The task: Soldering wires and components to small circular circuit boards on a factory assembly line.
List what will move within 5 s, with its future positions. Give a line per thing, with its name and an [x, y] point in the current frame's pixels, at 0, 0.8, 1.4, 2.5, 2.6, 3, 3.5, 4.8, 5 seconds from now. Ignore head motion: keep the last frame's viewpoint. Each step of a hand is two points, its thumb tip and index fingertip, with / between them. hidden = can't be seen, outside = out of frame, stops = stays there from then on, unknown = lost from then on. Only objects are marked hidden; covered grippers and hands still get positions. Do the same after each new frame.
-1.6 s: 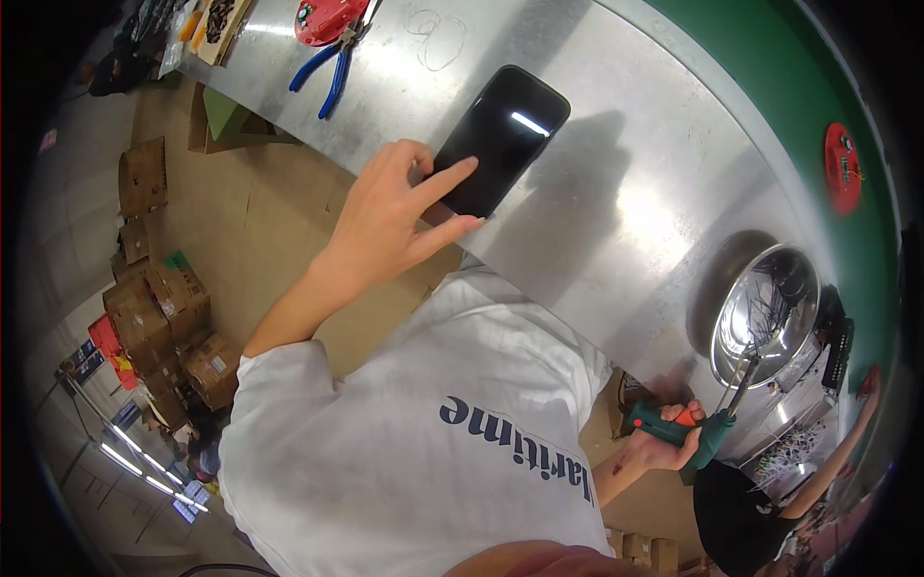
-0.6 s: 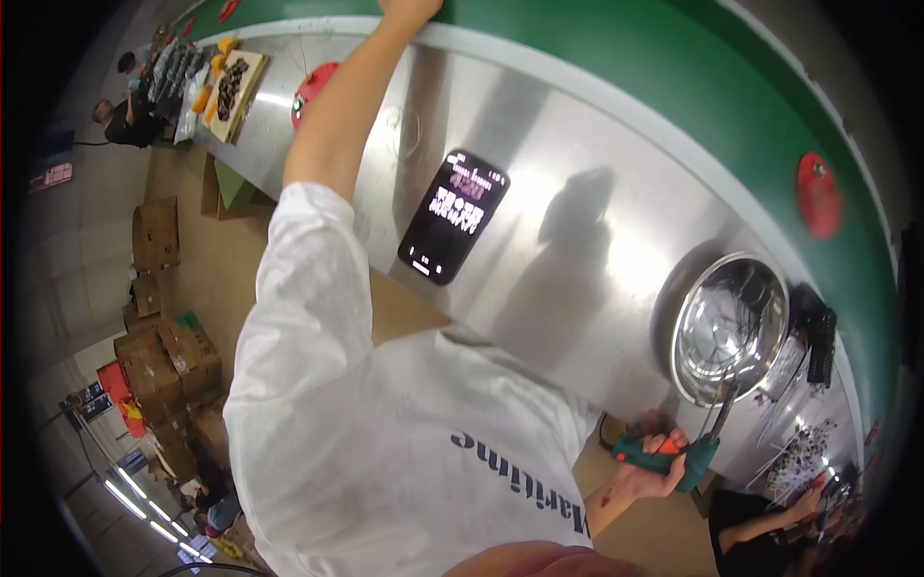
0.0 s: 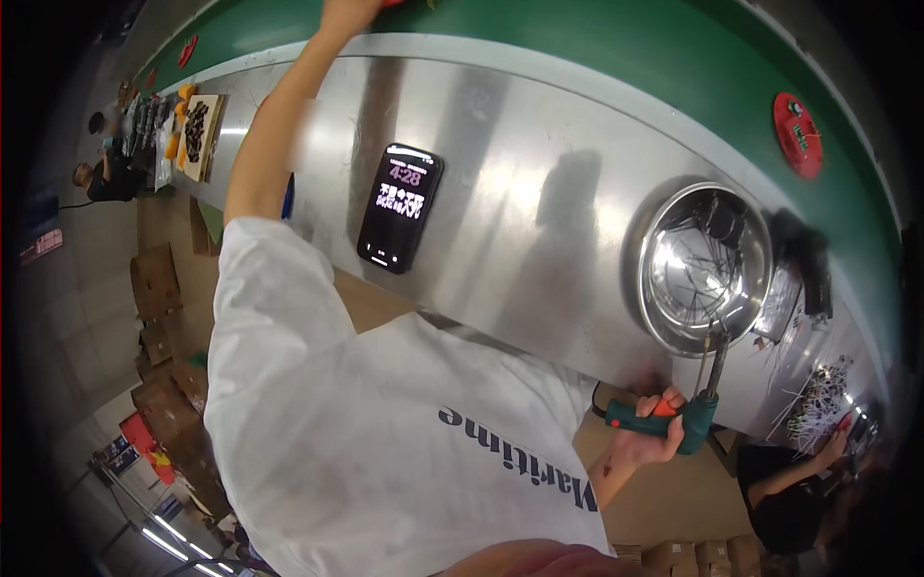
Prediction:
green soldering gun: [696, 420] [690, 421] [689, 419] [688, 383] [682, 378] [665, 370] [669, 368] [641, 335] [643, 336]
red disc with circuit board: [390, 3] [565, 263] stops
short thin black wire: hidden hidden hidden [612, 377] [603, 372] [585, 372] [573, 343] stops
left hand: outside [662, 257]/[672, 255] [678, 268]/[688, 260] [593, 371]/[594, 366] [581, 370]/[582, 366] [557, 367]/[561, 361] [542, 342]/[556, 336] [550, 352]/[557, 344] [550, 348]/[557, 340]
right hand: [679, 417]/[676, 396] [673, 423]/[669, 401] [672, 420]/[669, 399] [629, 377]/[664, 352] [617, 374]/[655, 345] [595, 372]/[634, 340] [600, 364]/[635, 340] [584, 342]/[600, 318] [582, 340]/[601, 317]

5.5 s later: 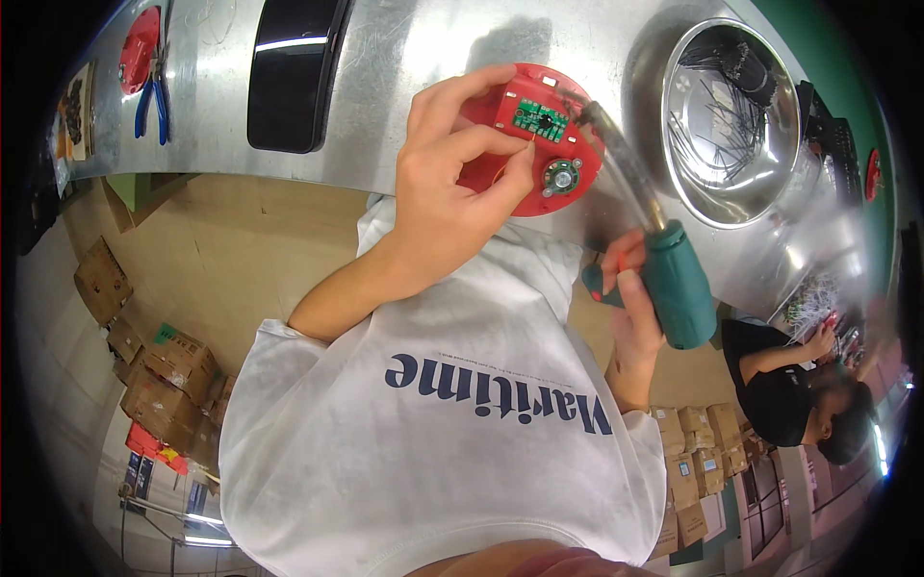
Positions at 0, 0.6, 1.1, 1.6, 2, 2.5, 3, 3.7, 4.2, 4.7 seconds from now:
green soldering gun: [674, 278] [668, 287] [667, 286] [700, 299] [699, 298] [707, 295] [712, 298] [701, 297] stops
left hand: [524, 156]/[525, 148] [524, 152]/[523, 147] [522, 150]/[522, 145] [518, 152]/[510, 150] [492, 146]/[538, 88] unknown
right hand: [616, 278]/[626, 249] [621, 284]/[622, 260] [620, 291]/[622, 264] [672, 298]/[672, 269] [672, 296]/[683, 257] [690, 290]/[682, 267] [694, 305]/[685, 285] [683, 302]/[680, 273] stops

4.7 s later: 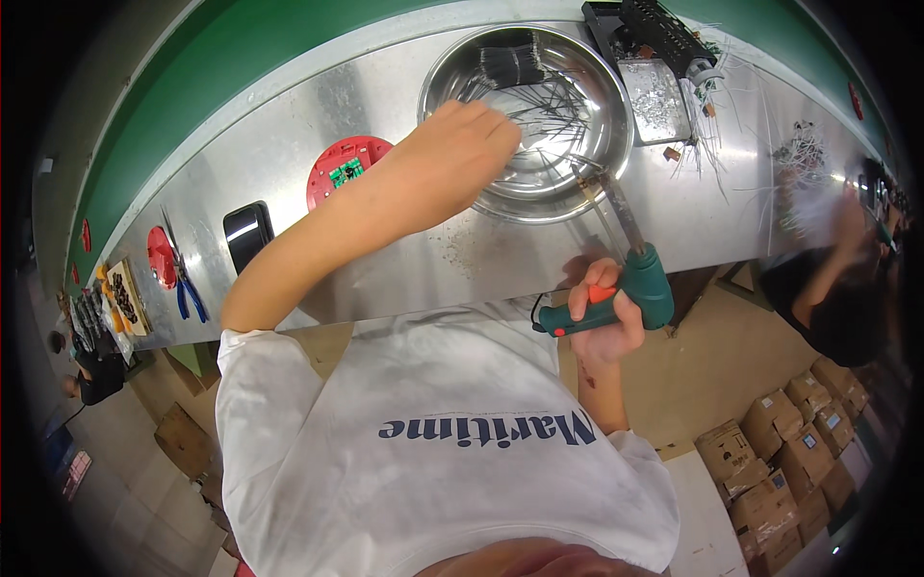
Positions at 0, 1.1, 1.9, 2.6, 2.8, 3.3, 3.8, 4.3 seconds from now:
green soldering gun: [645, 286] [637, 276] [542, 231] [541, 234] [485, 230] [465, 236] [467, 219] [465, 224]
red disc with circuit board: [355, 182] [355, 182] [355, 182] [355, 182] [368, 241] [370, 251] stops
short thin black wire: hidden [523, 262] [465, 276] [394, 229] [403, 261] [411, 286] [419, 276] [416, 276]
left hand: [486, 163]/[500, 154] [499, 273]/[501, 261] [449, 291]/[443, 281] [390, 247]/[386, 235] [392, 280]/[390, 265] [412, 306]/[404, 292] [414, 296]/[409, 286] [411, 295]/[406, 285]
right hand: [624, 295]/[607, 274] [605, 278]/[593, 262] [477, 271]/[495, 218] [475, 275]/[491, 220] [434, 281]/[440, 237] [420, 287]/[419, 246] [429, 270]/[430, 232] [424, 271]/[427, 235]

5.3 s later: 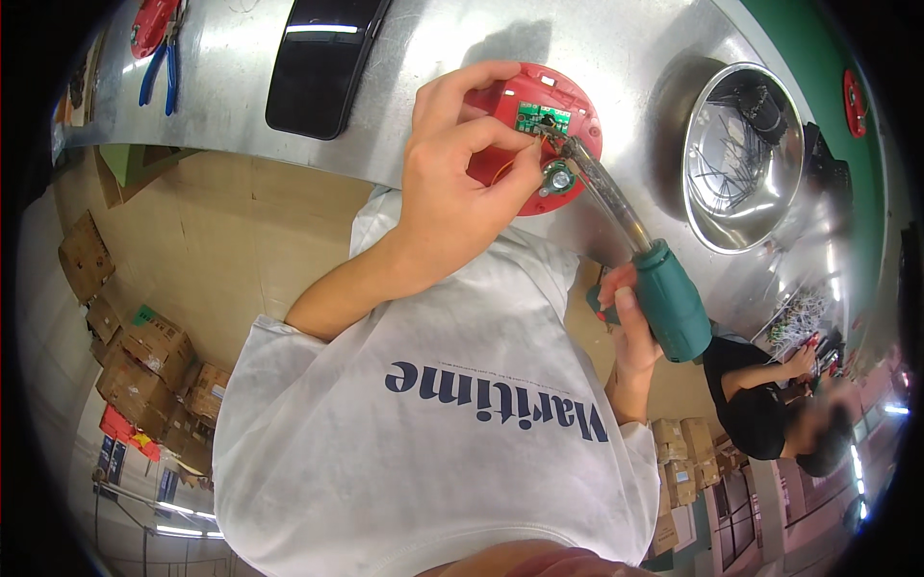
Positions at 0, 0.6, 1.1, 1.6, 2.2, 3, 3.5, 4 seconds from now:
green soldering gun: [667, 296] [661, 304] [692, 319] [699, 327] [702, 326] [678, 312] [689, 315] [722, 240]
red disc with circuit board: [530, 138] [531, 137] [531, 137] [540, 136] [545, 152] hidden hidden hidden
left hand: [530, 151]/[529, 144] [529, 149]/[527, 144] [527, 148]/[524, 145] [519, 151]/[514, 147] [494, 149]/[536, 83] [499, 189]/[507, 168] [502, 172]/[483, 181] [522, 181]/[508, 172]
right hand: [615, 291]/[619, 268] [601, 302]/[613, 283] [652, 319]/[653, 282] [674, 329]/[681, 296] [680, 326]/[677, 300] [663, 309]/[653, 286] [671, 309]/[661, 286] [648, 255]/[640, 238]

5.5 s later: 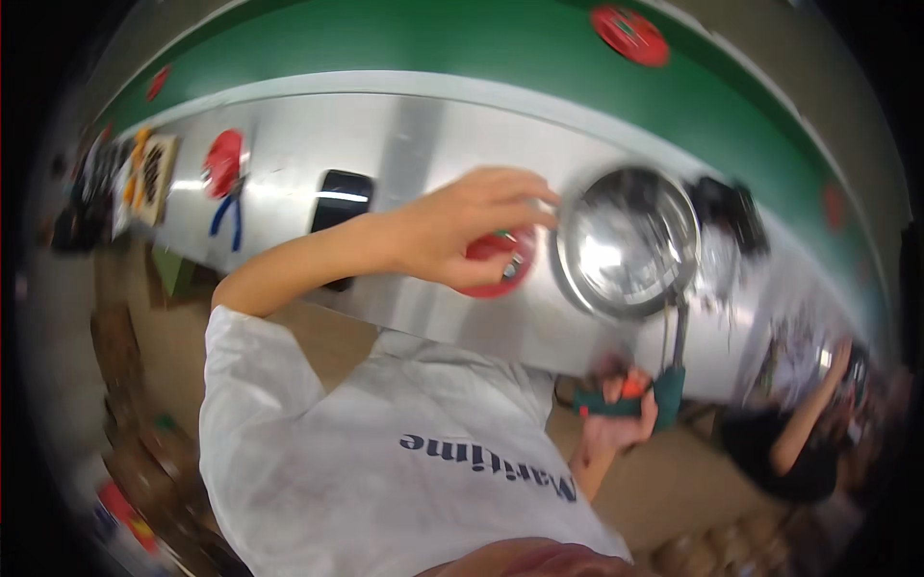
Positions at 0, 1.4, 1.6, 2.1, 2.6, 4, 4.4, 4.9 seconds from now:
green soldering gun: [666, 395] [662, 400] [660, 401] [663, 401] [643, 366] [604, 328] [587, 316] [585, 313]
red disc with circuit board: [489, 254] [483, 283] stops
short thin black wire: hidden hidden hidden [635, 252] [568, 367] [506, 295] [513, 327] [514, 334]
left hand: [507, 252]/[551, 223] [595, 252]/[599, 249] [586, 247]/[592, 250] [609, 273]/[615, 265] [550, 369]/[552, 363] [490, 303]/[497, 291] [489, 338]/[500, 328] [506, 344]/[502, 331]
right hand: [653, 397]/[639, 383] [648, 400]/[638, 382] [646, 402]/[637, 384] [648, 401]/[638, 383] [579, 364]/[613, 337] [537, 339]/[567, 303] [520, 335]/[546, 302] [522, 328]/[545, 305]

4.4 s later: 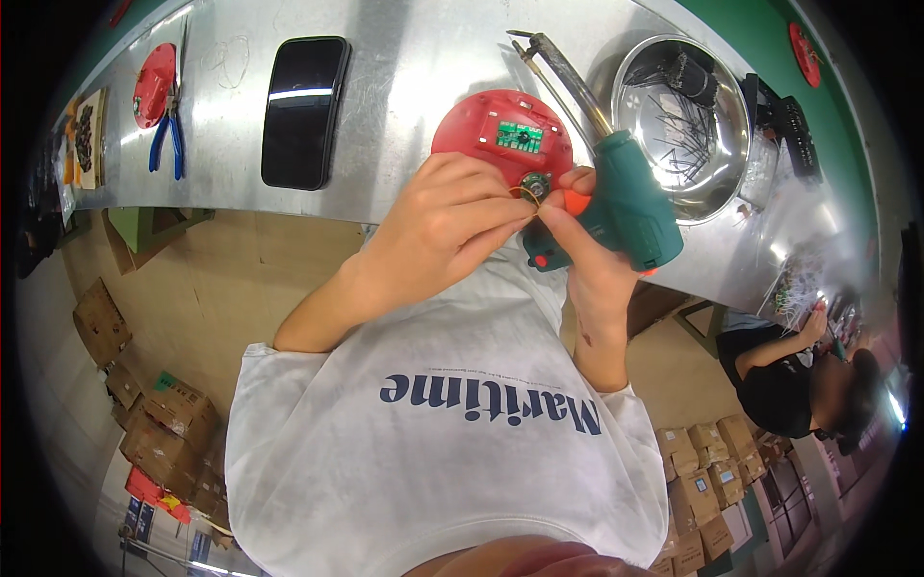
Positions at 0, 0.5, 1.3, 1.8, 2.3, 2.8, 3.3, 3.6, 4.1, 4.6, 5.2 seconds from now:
green soldering gun: [632, 199] [632, 196] [629, 191] [642, 201] [653, 271] [654, 246] [651, 271] [653, 281] [655, 284] [656, 286] [698, 307]
short thin black wire: [537, 209] [541, 219] [544, 211] [540, 202] [514, 158] [527, 220] [512, 158] [515, 157] [516, 157] [515, 157] hidden
left hand: [506, 224]/[520, 211] [530, 232]/[525, 216] [521, 222]/[529, 213] [510, 218]/[519, 204] [504, 171]/[508, 160] [500, 229]/[512, 213] [505, 170]/[504, 163] stops
right hand: [546, 220]/[580, 179] [551, 211]/[579, 182] [559, 206]/[576, 175] [579, 206]/[590, 182] [602, 280]/[602, 262] [612, 254]/[603, 233] [604, 284]/[599, 263] [611, 286]/[605, 268] [612, 284]/[610, 265] [606, 285]/[607, 271] [674, 313]/[680, 277]

